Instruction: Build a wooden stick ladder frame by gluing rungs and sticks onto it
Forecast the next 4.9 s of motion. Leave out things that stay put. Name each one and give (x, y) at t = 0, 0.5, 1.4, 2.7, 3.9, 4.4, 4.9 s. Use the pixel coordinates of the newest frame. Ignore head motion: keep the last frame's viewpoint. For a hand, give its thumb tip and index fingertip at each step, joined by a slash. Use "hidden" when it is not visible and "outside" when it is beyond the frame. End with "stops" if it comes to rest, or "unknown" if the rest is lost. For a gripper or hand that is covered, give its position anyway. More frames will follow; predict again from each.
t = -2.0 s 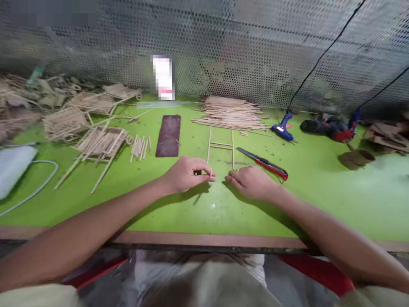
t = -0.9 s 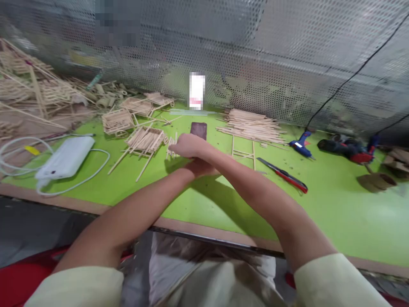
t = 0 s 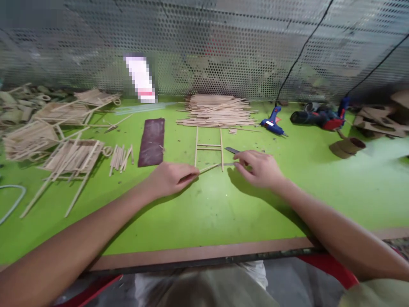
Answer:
wooden stick ladder frame: (209, 148) (209, 148) (211, 148) (213, 162) (214, 170) stops
thin wooden stick: (208, 169) (208, 185) (220, 160) (212, 189) (203, 196) stops
left hand: (196, 178)/(200, 178) (201, 186)/(204, 185) (193, 171)/(202, 166) (197, 174)/(205, 165) (201, 186)/(207, 180) (200, 188)/(208, 178) (201, 196)/(204, 193)
right hand: (236, 161)/(233, 162) (217, 187)/(216, 188) (227, 170)/(231, 174) (217, 195)/(208, 187) (213, 207)/(199, 191) (218, 186)/(210, 180) (224, 171)/(218, 169)

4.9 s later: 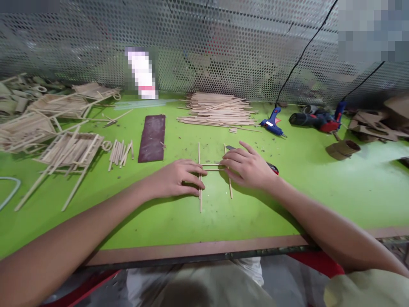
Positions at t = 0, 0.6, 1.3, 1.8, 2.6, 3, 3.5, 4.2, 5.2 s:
red and black utility knife: (262, 163) (250, 159) (239, 155) (207, 193) (210, 188) (209, 186) stops
right hand: (224, 169)/(218, 167) (243, 155)/(248, 155) (243, 159)/(240, 155) (219, 195)/(221, 197) (220, 195)/(220, 197) (221, 191)/(220, 194) (219, 193)/(218, 197) (221, 192)/(220, 197) (221, 193)/(214, 195)

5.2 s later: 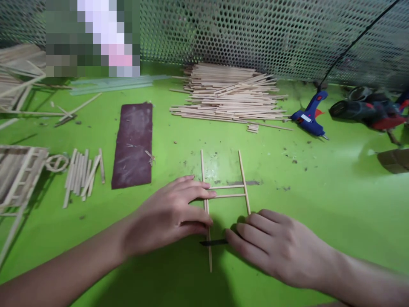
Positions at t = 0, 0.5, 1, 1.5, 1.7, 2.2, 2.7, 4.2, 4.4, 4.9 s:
red and black utility knife: (224, 241) (223, 239) (227, 239) (237, 275) (235, 269) (232, 265) (232, 260) (241, 267) stops
left hand: (206, 230)/(211, 226) (208, 223)/(211, 225) (206, 226)/(210, 226) (209, 226)/(210, 223) (208, 227)/(209, 224) (208, 226)/(210, 223) (209, 228)/(213, 219) (216, 235)/(215, 196) (216, 235)/(217, 195) (213, 231)/(215, 210)
right hand: (244, 246)/(230, 238) (245, 238)/(228, 235) (243, 242)/(233, 238) (220, 264)/(222, 268) (214, 263)/(216, 261) (212, 262)/(208, 257) (212, 259)/(207, 249) (219, 279)/(210, 235) (218, 278)/(209, 233) (218, 274)/(216, 243)

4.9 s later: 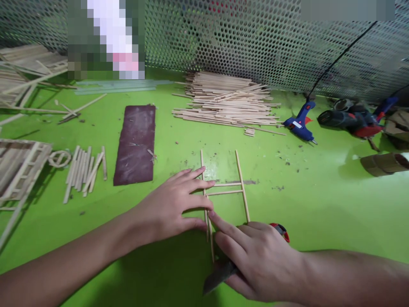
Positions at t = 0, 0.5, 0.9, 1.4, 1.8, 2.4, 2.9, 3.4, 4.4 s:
left hand: (212, 227)/(214, 209) (212, 229)/(210, 210) (215, 228)/(211, 211) (213, 227)/(215, 187) (213, 227)/(217, 186) (213, 227)/(218, 189) (212, 228)/(217, 191) (211, 228)/(210, 210) (209, 224)/(210, 214)
right hand: (216, 271)/(214, 241) (216, 269)/(210, 236) (215, 272)/(213, 238) (216, 271)/(206, 231) (218, 271)/(206, 234) (221, 271)/(210, 240) (220, 270)/(209, 237) (222, 265)/(208, 236) (219, 265)/(206, 228)

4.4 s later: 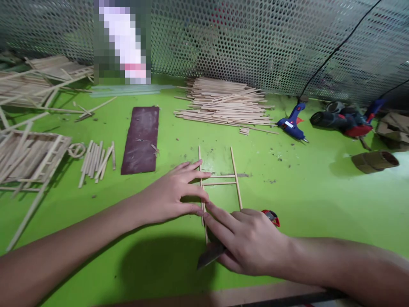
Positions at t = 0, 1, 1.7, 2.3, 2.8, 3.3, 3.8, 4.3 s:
red and black utility knife: (231, 244) (236, 219) (218, 221) (235, 221) (236, 222) stops
right hand: (213, 248)/(202, 215) (221, 223)/(220, 227) (229, 219)/(228, 224) (221, 226)/(219, 229) stops

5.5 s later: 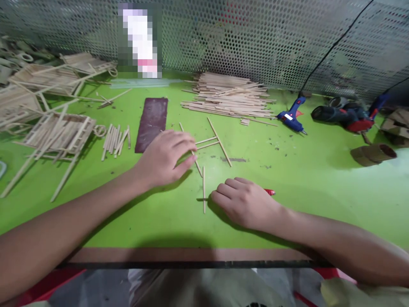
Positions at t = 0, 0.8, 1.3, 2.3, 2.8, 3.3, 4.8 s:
red and black utility knife: (233, 197) (232, 197) (232, 197) (223, 196) (223, 195) (225, 197) (215, 189)
thin wooden stick: (204, 190) (205, 190) (205, 190) (199, 189) (198, 184) (200, 186) (193, 187)
left hand: (197, 160)/(198, 158) (205, 196)/(196, 203) (205, 195)/(194, 202) (190, 198)/(182, 203) (205, 206)/(195, 192) (207, 211)/(203, 186) (182, 191)/(183, 183)
right hand: (218, 198)/(220, 204) (220, 196)/(221, 203) (218, 196)/(220, 204) (202, 197)/(205, 202) (199, 203)/(205, 202) (206, 199)/(212, 200) (199, 194)/(200, 195)

